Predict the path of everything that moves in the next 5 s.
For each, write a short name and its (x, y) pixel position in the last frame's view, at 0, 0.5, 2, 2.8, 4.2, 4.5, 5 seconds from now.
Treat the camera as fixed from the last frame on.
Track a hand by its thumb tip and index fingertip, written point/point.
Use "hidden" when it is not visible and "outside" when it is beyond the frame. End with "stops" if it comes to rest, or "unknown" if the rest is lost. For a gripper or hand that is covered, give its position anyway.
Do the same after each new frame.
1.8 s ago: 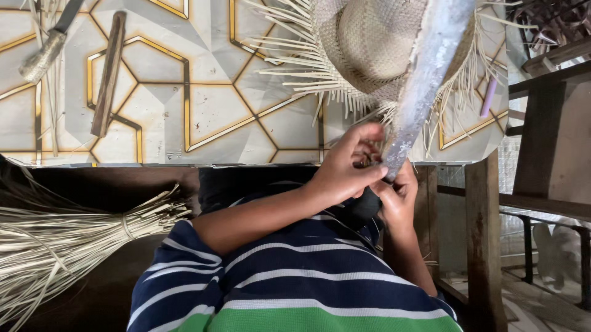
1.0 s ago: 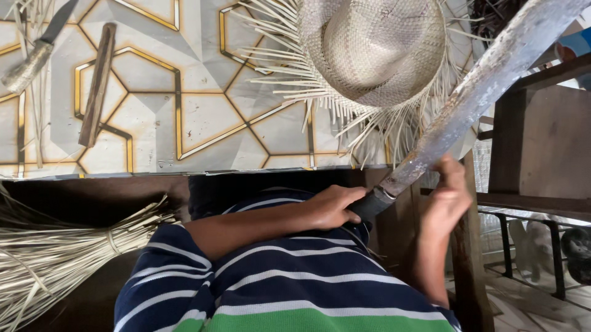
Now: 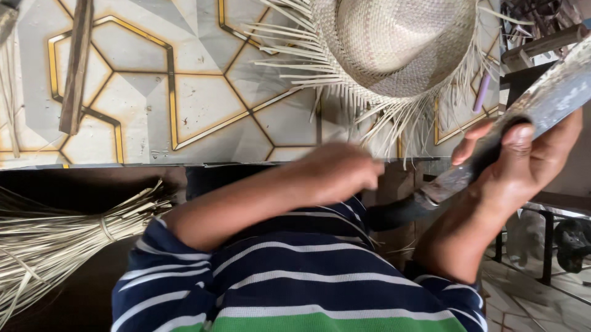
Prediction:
long machete with black handle: (513, 129) (438, 47) (292, 8) (264, 33) (260, 35) (261, 36) (266, 42)
woven straw hat with fringed brim: (395, 35) (366, 2) outside outside stops
left hand: (370, 186)/(354, 197) (294, 46)/(320, 27) (197, 32)/(197, 12) (215, 39)/(212, 39) (209, 34)/(205, 37) (209, 37)/(205, 39) (200, 37)/(197, 32)
right hand: (523, 122)/(555, 90) (433, 72)/(429, 55) (309, 36)/(322, 46) (292, 58)/(304, 69) (281, 56)/(297, 70) (282, 59)/(298, 71) (291, 66)/(303, 70)

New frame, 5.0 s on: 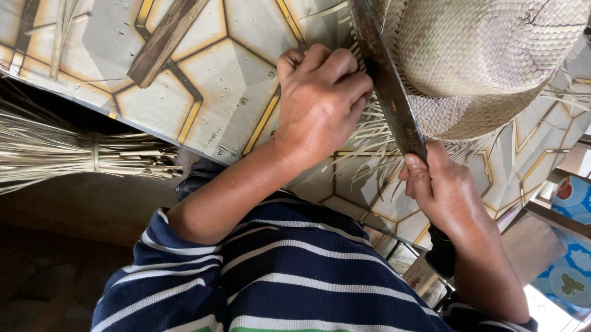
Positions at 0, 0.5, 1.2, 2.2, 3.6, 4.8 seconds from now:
long machete with black handle: (399, 113) (394, 110) (404, 111) (395, 113) (395, 110) (386, 110)
left hand: (357, 87)/(362, 89) (374, 91)/(372, 102) (371, 96)/(357, 87) (355, 87)/(352, 97) (352, 90)/(351, 97) (353, 84)/(351, 93)
right hand: (409, 160)/(414, 165) (404, 155)/(410, 159) (413, 158)/(415, 167) (407, 159)/(409, 169) (400, 153)/(408, 161) (394, 152)/(399, 158)

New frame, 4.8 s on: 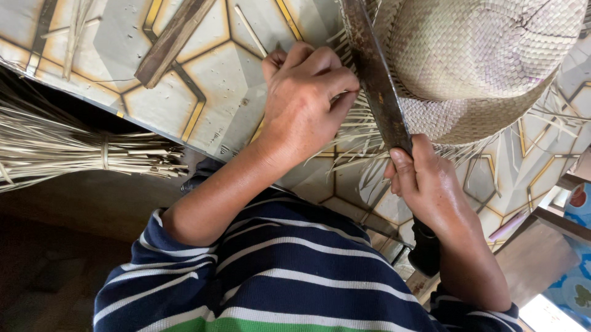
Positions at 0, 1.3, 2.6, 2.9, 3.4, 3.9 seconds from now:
long machete with black handle: (388, 111) (393, 110) (385, 111) (380, 109) stops
left hand: (353, 85)/(350, 94) (352, 90)/(348, 97) (343, 101)/(360, 105) (348, 87)/(343, 82) (334, 99)/(334, 89) (329, 99)/(328, 118)

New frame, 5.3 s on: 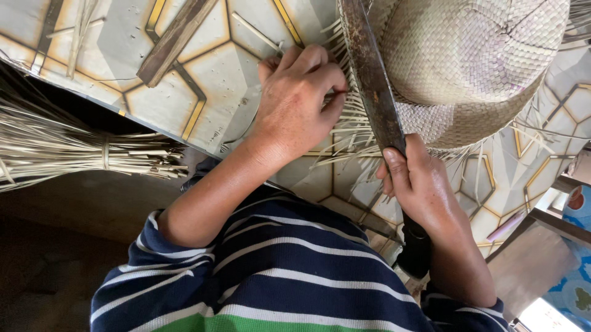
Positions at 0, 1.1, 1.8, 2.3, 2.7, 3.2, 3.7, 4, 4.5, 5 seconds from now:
long machete with black handle: (382, 111) (380, 110) (404, 106) (386, 114) (380, 115) (376, 115) (384, 112) (385, 113) (377, 114) (374, 113)
left hand: (338, 90)/(336, 94) (335, 88)/(335, 92) (308, 56)/(321, 66) (345, 88)/(337, 85) (334, 83)/(330, 95) (335, 83)/(331, 96) (318, 69)/(323, 85) (339, 83)/(332, 75) (329, 82)/(325, 91) (328, 81)/(327, 92)
right hand: (387, 152)/(393, 160) (386, 154)/(393, 162) (402, 148)/(404, 147) (390, 157)/(395, 164) (386, 158)/(391, 165) (384, 158)/(389, 165) (388, 153)/(391, 153) (388, 155)/(393, 161) (383, 156)/(390, 162) (383, 156)/(390, 162)

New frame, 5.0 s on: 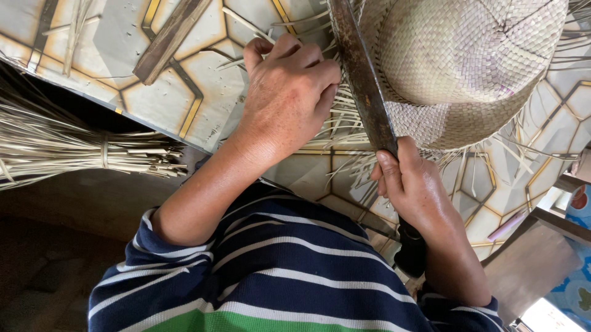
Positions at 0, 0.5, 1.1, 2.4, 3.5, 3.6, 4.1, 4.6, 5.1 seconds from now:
long machete with black handle: (373, 113) (373, 112) (373, 111) (372, 114) (356, 93) (369, 102) (413, 104) (416, 109) (399, 107)
woven straw hat with fringed brim: (456, 59) (456, 59) (456, 59) (456, 59) (456, 59) (456, 59) (488, 60) (488, 66) (479, 67)
left hand: (326, 79)/(324, 91) (326, 80)/(324, 89) (339, 89)/(341, 106) (325, 79)/(321, 90) (375, 115)/(374, 120) (350, 105)/(364, 119) (363, 79)/(383, 53) (374, 98)/(372, 102) (356, 76)/(353, 82)
right hand: (381, 156)/(389, 162) (382, 157)/(391, 161) (377, 148)/(382, 152) (380, 160)/(390, 166) (369, 153)/(375, 150) (376, 155)/(379, 149) (411, 152)/(418, 163) (411, 150)/(419, 160) (400, 147)/(404, 156)

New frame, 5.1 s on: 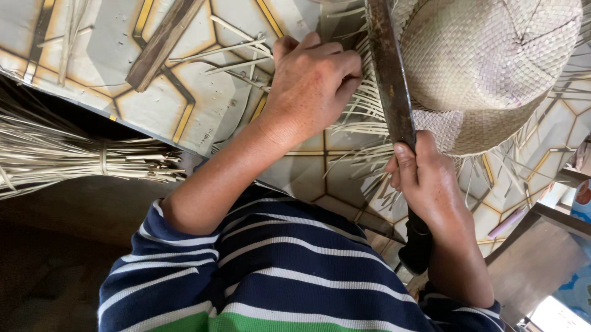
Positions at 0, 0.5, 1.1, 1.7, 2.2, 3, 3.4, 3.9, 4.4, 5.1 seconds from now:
long machete with black handle: (396, 106) (394, 105) (386, 106) (396, 107) (392, 107) (390, 107) (381, 105) (423, 102) (460, 112) (414, 115)
woven straw hat with fringed brim: (478, 65) (478, 65) (478, 65) (478, 65) (478, 65) (478, 65) (478, 65) (478, 65) (498, 70) (485, 94)
left hand: (352, 77)/(348, 83) (352, 78)/(350, 85) (363, 97)/(367, 107) (363, 85)/(355, 77) (351, 80)/(352, 85) (357, 82)/(356, 87) (336, 88)/(351, 95) (268, 78)/(299, 53) (387, 74)/(399, 34) (369, 96)/(370, 105)
right hand: (398, 147)/(402, 155) (396, 148)/(401, 153) (388, 145)/(396, 148) (398, 147)/(402, 154) (393, 152)/(399, 157) (391, 150)/(399, 156) (383, 144)/(390, 147) (421, 139)/(420, 141) (448, 161)/(449, 172) (409, 155)/(411, 162)

